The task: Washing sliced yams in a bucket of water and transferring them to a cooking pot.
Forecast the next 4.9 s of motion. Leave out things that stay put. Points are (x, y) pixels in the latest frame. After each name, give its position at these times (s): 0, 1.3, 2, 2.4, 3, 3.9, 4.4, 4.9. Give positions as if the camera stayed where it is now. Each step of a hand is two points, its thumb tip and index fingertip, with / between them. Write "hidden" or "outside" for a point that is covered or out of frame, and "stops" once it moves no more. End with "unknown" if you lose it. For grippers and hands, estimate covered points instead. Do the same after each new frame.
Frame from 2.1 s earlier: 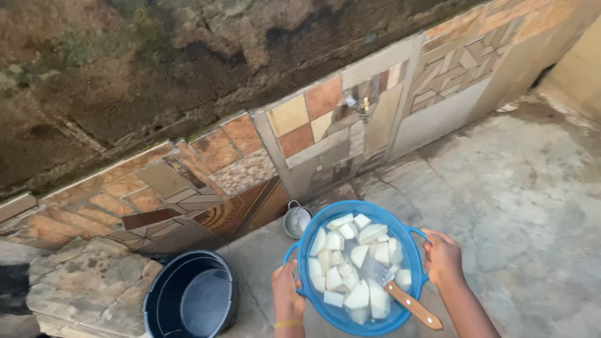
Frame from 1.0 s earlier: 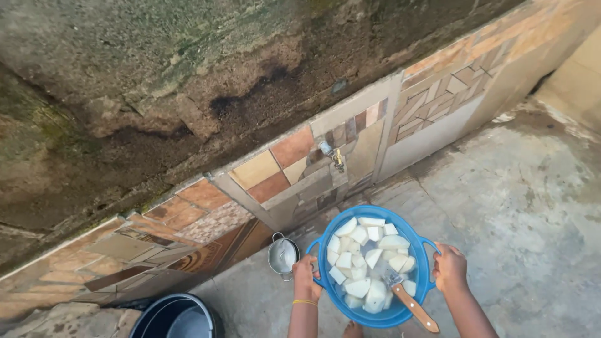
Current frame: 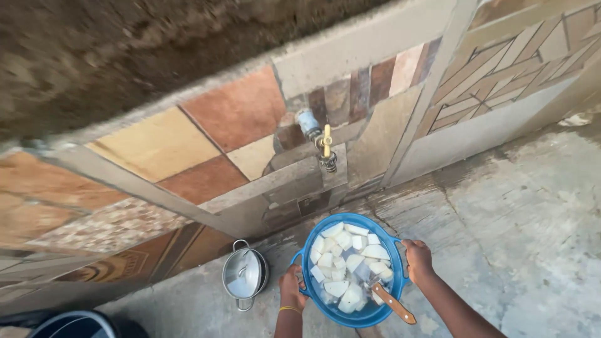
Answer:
blue plastic basin of sliced yams: (352, 269) (339, 259) stops
large wooden-handled knife: (378, 289) (378, 289) (371, 270) (368, 259) (331, 257) (333, 251) (333, 267) (325, 253)
left hand: (298, 266)/(295, 271) (302, 254)/(300, 255) (337, 232)/(328, 232) (334, 258)/(334, 257) (338, 272)/(335, 266) (332, 268)/(336, 264) (336, 280)/(338, 267) (326, 281)/(328, 267)
right hand: (403, 239)/(405, 245) (376, 236)/(378, 238) (352, 261)/(355, 257) (356, 256)/(362, 267) (335, 256)/(336, 264) (326, 274)/(328, 260) (336, 256)/(338, 237) (326, 282)/(318, 272)

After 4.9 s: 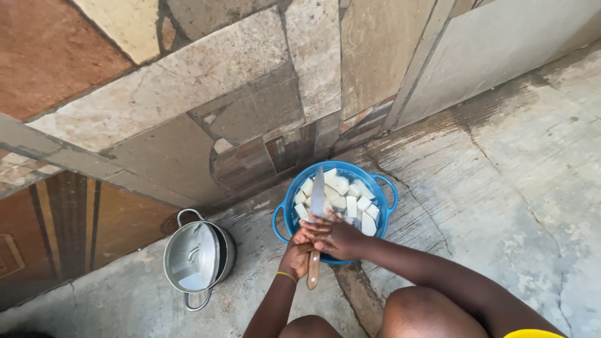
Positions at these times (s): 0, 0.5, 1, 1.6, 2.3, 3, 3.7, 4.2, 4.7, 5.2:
large wooden-handled knife: (316, 218) (310, 223) (310, 216) (327, 211) (316, 212) (319, 206) (335, 228) (313, 220) (310, 213) (328, 236)
left hand: (318, 245)/(320, 225) (314, 237)/(311, 215) (317, 238)/(315, 211) (337, 241)/(323, 205) (322, 229)/(322, 219) (325, 238)/(325, 220) (334, 245)/(334, 239) (321, 231)/(319, 227) (314, 230)/(316, 215) (330, 252)/(333, 228)
right hand: (317, 244)/(306, 232) (343, 221)/(345, 219) (317, 239)/(299, 232) (324, 214)/(324, 212) (341, 215)/(345, 217) (315, 233)/(308, 209) (348, 187)/(350, 166) (341, 224)/(341, 225) (306, 248)/(298, 226) (321, 207)/(329, 180)

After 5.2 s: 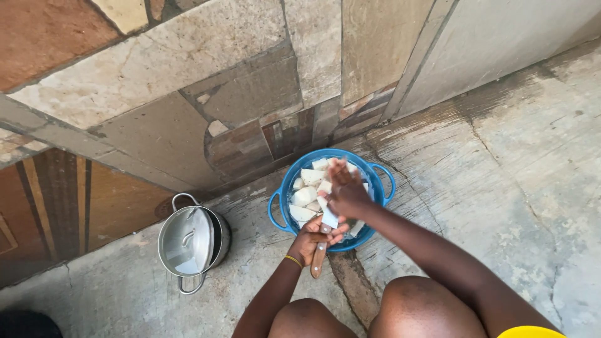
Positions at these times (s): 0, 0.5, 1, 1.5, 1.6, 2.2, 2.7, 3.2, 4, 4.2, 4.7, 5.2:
large wooden-handled knife: (329, 221) (328, 203) (325, 203) (333, 206) (337, 208) (314, 196) (282, 201) (287, 201) (292, 204) (296, 206) (313, 207) (317, 204)
small wooden-handled paring knife: hidden hidden hidden hidden hidden hidden hidden hidden hidden (323, 193) (331, 187) (336, 184)
left hand: (330, 237)/(334, 213) (330, 229)/(334, 206) (333, 225)/(333, 225) (341, 230)/(338, 229) (342, 232)/(339, 230) (327, 220)/(325, 219) (298, 214)/(297, 215) (303, 215)/(301, 218) (306, 216)/(304, 217) (312, 218)/(309, 217) (332, 224)/(324, 215) (335, 227)/(326, 218)
right hand: (322, 192)/(331, 164) (325, 196)/(320, 195) (317, 214)/(313, 213) (340, 159)/(335, 164) (351, 152)/(346, 154) (357, 149)/(349, 172) (345, 216)/(346, 209) (330, 221)/(330, 217) (316, 214)/(312, 210) (320, 198)/(314, 203) (329, 195)/(326, 196) (332, 177)/(331, 179)

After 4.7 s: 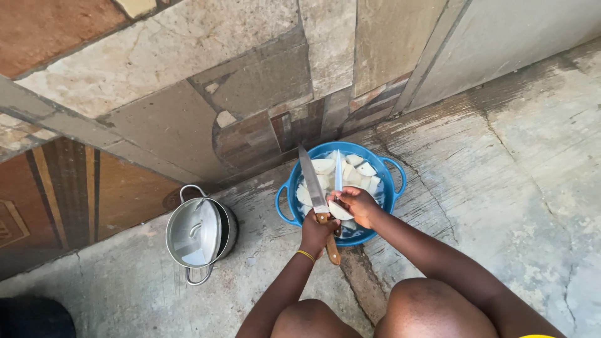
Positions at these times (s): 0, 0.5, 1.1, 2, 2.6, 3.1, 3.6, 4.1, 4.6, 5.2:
large wooden-handled knife: (319, 204) (324, 201) (311, 202) (312, 205) (314, 205) (319, 202) (326, 205) (315, 207) (314, 202) (331, 212)
small wooden-handled paring knife: (338, 183) (343, 181) (341, 183) (334, 183) (338, 182) (345, 182) (356, 189) (340, 191) (324, 210) hidden
left hand: (339, 221)/(330, 211) (342, 224)/(333, 214) (329, 212)/(326, 213) (328, 219)/(323, 212) (334, 216)/(325, 203) (339, 217)/(334, 205) (342, 224)/(340, 208) (333, 225)/(325, 209) (321, 208)/(323, 205) (334, 218)/(340, 217)
right hand: (337, 191)/(332, 192) (339, 173)/(338, 176) (348, 158)/(340, 159) (334, 197)/(332, 200) (333, 196)/(333, 195) (339, 190)/(340, 196) (357, 167)/(356, 177) (378, 157)/(370, 173) (349, 198)/(347, 206) (334, 212)/(328, 194)

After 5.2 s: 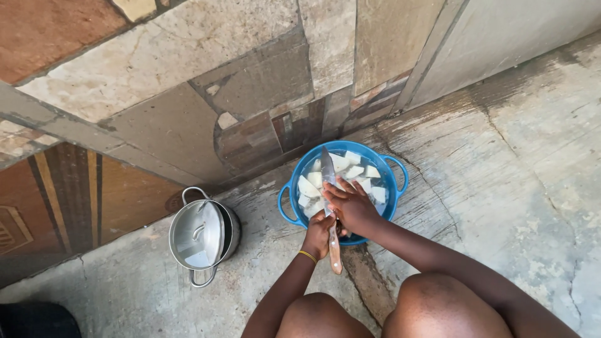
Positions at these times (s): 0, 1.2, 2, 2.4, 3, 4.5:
large wooden-handled knife: (331, 208) (343, 175) (358, 186) (348, 185) (342, 184) (357, 124)
small wooden-handled paring knife: hidden (334, 175) (341, 184) (332, 184) (324, 185) hidden
left hand: (334, 214)/(340, 213) (350, 209)/(346, 203) (352, 222)/(344, 215) (344, 222)/(336, 218) (338, 219)/(332, 215) (343, 155)/(351, 156)
right hand: (333, 209)/(327, 191) (336, 186)/(334, 176) (388, 124)/(375, 127) (405, 125)/(383, 134) (349, 193)/(350, 198) outside

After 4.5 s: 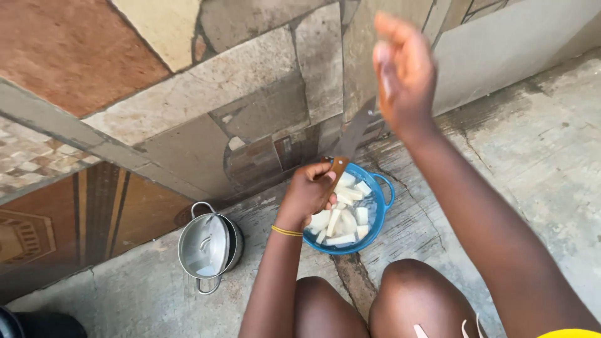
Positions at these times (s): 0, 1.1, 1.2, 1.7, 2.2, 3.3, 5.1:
large wooden-handled knife: (347, 148) (348, 89) (345, 85) (345, 93) (329, 123) (321, 153) (330, 142)
small wooden-handled paring knife: hidden (330, 94) (326, 90) (325, 96) (310, 116) hidden hidden
left hand: (335, 174)/(342, 175) (333, 117)/(337, 108) (331, 117)/(335, 106) (333, 121)/(338, 110) (314, 143)/(317, 136) (315, 142)/(318, 134) (317, 122)/(322, 118)
right hand: (382, 52)/(386, 22) (431, 55)/(438, 43) (429, 51)/(437, 39) outside (338, 88)/(351, 83) (316, 129)/(310, 138) unknown

